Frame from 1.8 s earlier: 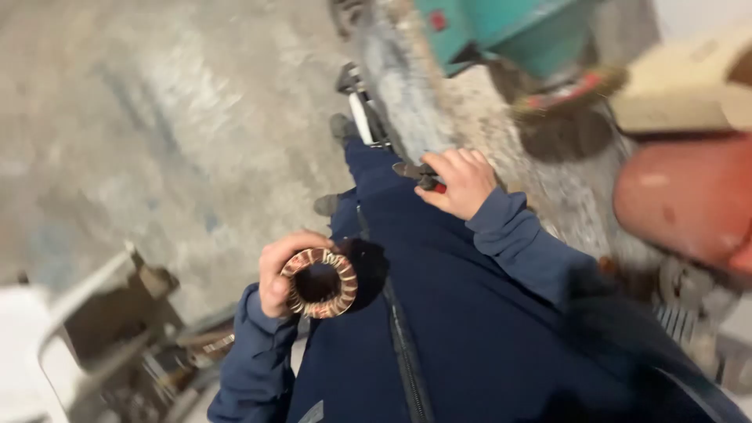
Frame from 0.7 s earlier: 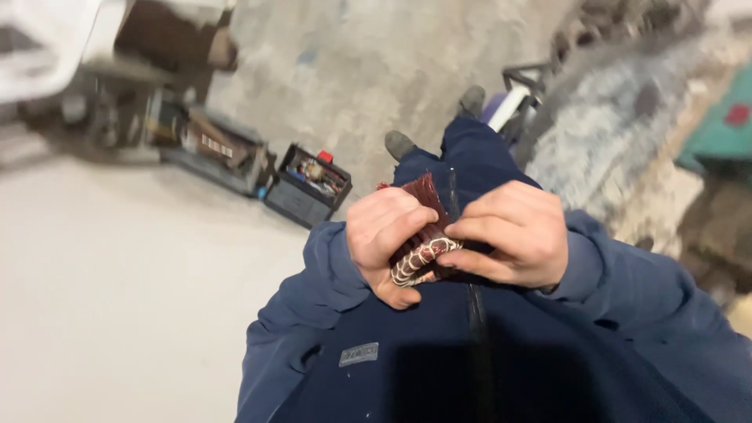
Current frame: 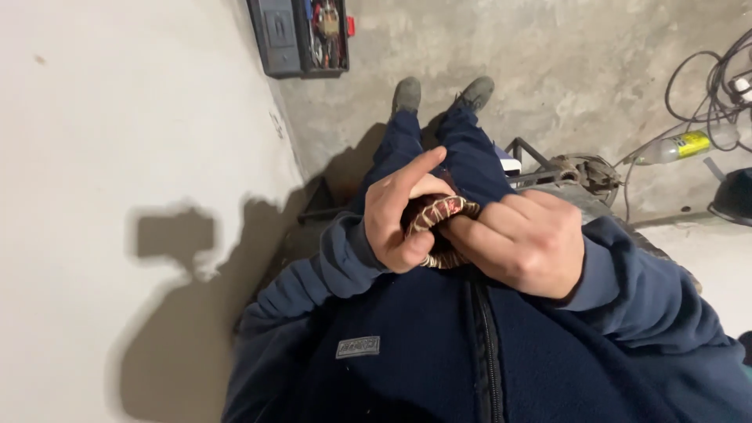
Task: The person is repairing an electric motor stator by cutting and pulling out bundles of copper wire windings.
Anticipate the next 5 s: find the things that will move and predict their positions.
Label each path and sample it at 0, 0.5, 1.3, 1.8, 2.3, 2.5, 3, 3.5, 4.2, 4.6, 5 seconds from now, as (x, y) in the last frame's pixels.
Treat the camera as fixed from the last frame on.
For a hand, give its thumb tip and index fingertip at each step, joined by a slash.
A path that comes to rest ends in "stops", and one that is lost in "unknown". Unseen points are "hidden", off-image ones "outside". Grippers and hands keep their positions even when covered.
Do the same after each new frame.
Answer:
copper stator winding laced with white string: (439, 223) (448, 236) (403, 245) (407, 248) (396, 232) (404, 229) (431, 213) (433, 207) (425, 220) (407, 206) (407, 210)
left hand: (434, 243)/(434, 153) (449, 233)/(460, 170) (390, 243)/(398, 214) (378, 276)/(372, 268) (385, 234)/(372, 228) (371, 219)/(375, 201) (407, 212)/(404, 169) (410, 193)/(406, 180) (405, 216)/(404, 209) (393, 195)/(396, 188) (391, 210)/(389, 199)
right hand: (462, 240)/(451, 226) (471, 245)/(477, 241) (439, 274)/(412, 201) (438, 243)/(420, 245) (414, 243)/(391, 204) (416, 235)/(409, 192) (439, 229)/(434, 174) (443, 228)/(435, 173) (441, 239)/(431, 182) (435, 210)/(418, 170) (435, 210)/(419, 172)

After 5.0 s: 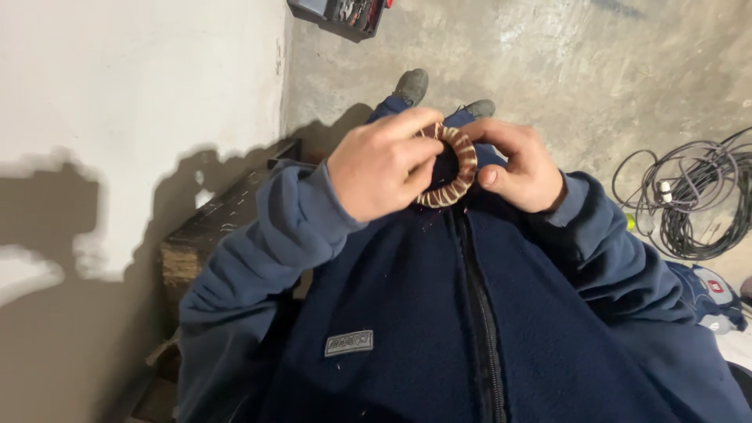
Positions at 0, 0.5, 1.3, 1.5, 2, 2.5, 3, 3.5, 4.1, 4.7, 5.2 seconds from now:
copper stator winding laced with white string: (444, 169) (445, 164) (436, 175) (432, 176) (436, 190) (443, 207) (448, 210) stops
left hand: (432, 163)/(434, 150) (445, 128)/(444, 105) (438, 145)/(441, 117) (439, 153)/(444, 118) (416, 197)/(416, 178) (416, 225)/(415, 211) (423, 243)/(423, 258) (422, 246)/(416, 254) (423, 248)/(412, 251) (428, 246)/(417, 249) (430, 249)/(423, 247)
right hand: (480, 176)/(458, 139) (519, 161)/(469, 141) (487, 184)/(465, 144) (473, 193)/(462, 155) (450, 257)/(444, 202) (466, 248)/(455, 224) (476, 246)/(465, 227) (495, 249)/(466, 243) (461, 250)/(453, 236) (475, 239)/(458, 241) (472, 241)/(445, 245)

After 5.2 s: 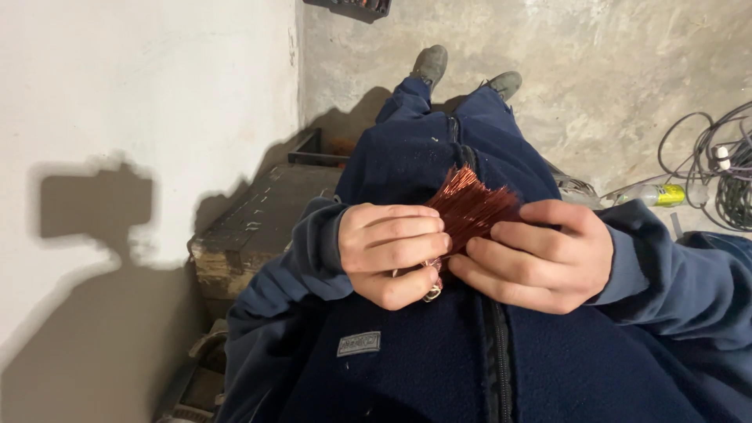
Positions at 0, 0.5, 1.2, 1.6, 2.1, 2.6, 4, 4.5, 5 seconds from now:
copper stator winding laced with white string: (464, 223) (463, 219) (465, 225) (463, 225) (466, 223) (466, 224) (460, 228) (459, 235) (455, 256)
left hand: (441, 263)/(432, 265) (444, 256)/(438, 267) (445, 247)/(452, 238) (445, 247)/(451, 237) (454, 248)/(460, 240) (463, 255)/(463, 236) (442, 248)/(447, 234) (441, 239)/(445, 230) (455, 258)/(467, 238)
right hand: (487, 252)/(457, 258) (478, 275)/(455, 226) (470, 260)/(468, 244) (476, 258)/(477, 236) (488, 261)/(492, 240) (478, 263)/(479, 242) (469, 284)/(481, 243) (471, 253)/(480, 237) (474, 284)/(491, 267)

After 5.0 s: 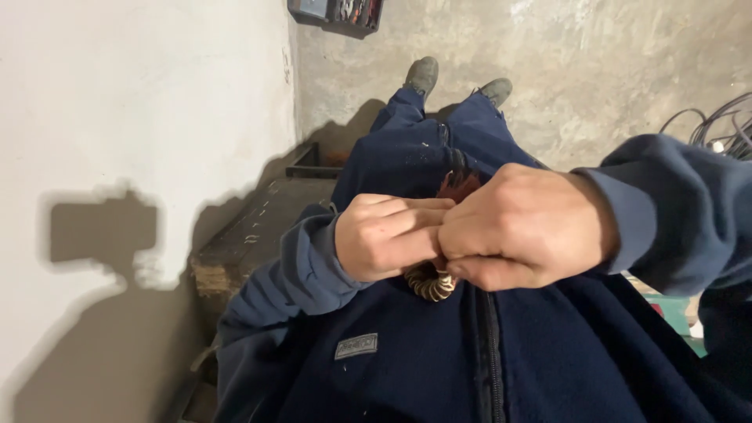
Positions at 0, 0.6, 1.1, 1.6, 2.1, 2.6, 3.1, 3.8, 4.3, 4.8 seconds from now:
copper stator winding laced with white string: (442, 253) (458, 226) (458, 221) (460, 224) (451, 222) (447, 225) (463, 235) (435, 229) (420, 231) (419, 232)
left hand: (443, 255)/(453, 235) (444, 236)/(457, 223) (435, 235)/(452, 213) (433, 230)/(444, 217) (437, 234)/(439, 215) (435, 233)/(446, 208) (436, 231)/(453, 215) (401, 237)/(418, 213) (403, 207)/(406, 206) (388, 266)/(390, 229)
right hand: (461, 279)/(477, 261) (481, 290)/(502, 270) (457, 278)/(474, 280) (495, 286)/(498, 260) (442, 272)/(459, 238) (435, 247)/(447, 227) (499, 266)/(511, 250) (448, 266)/(426, 199) (434, 262)/(420, 199) (429, 261)/(417, 204)

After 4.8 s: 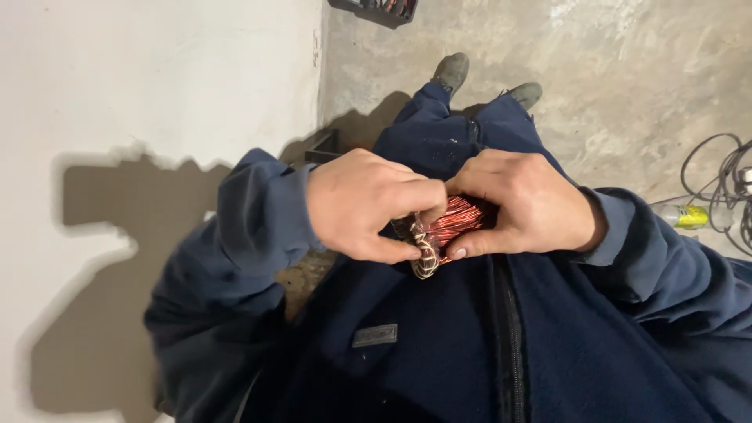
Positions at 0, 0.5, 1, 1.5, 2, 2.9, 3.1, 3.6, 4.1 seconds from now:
left hand: (415, 256)/(421, 219) (417, 244)/(427, 217) (413, 231)/(425, 208) (416, 234)/(413, 217) (413, 231)/(407, 218) (434, 293)/(410, 220) (450, 272)/(410, 225) (426, 238)/(397, 229) (428, 237)/(418, 231)

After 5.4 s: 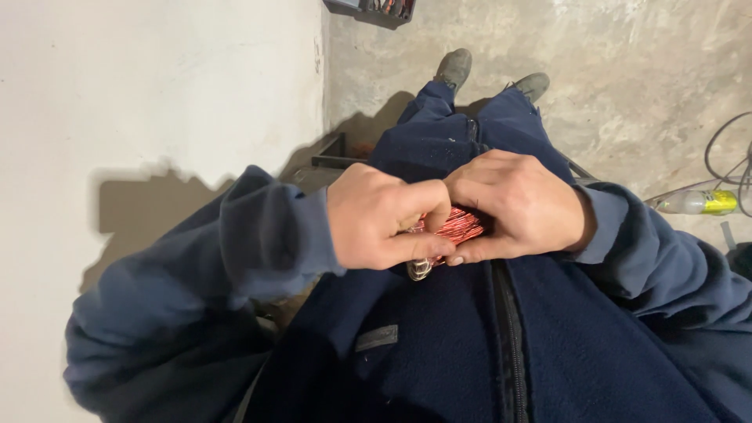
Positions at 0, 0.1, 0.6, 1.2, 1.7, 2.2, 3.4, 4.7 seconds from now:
copper stator winding laced with white string: (456, 229) (456, 231) (453, 234) (449, 236) (443, 232) (434, 226) (429, 223) (492, 190)
left hand: (445, 258)/(431, 231) (448, 253)/(425, 226) (394, 236)/(382, 216) (413, 244)/(424, 232) (416, 233)/(423, 234) (400, 260)/(415, 259) (399, 237)/(399, 208) (499, 239)/(516, 150)
right hand: (456, 264)/(452, 209) (455, 260)/(446, 206) (452, 268)/(438, 208) (451, 266)/(437, 207) (446, 262)/(433, 205) (439, 257)/(429, 205) (444, 254)/(437, 194) (528, 201)/(527, 130)

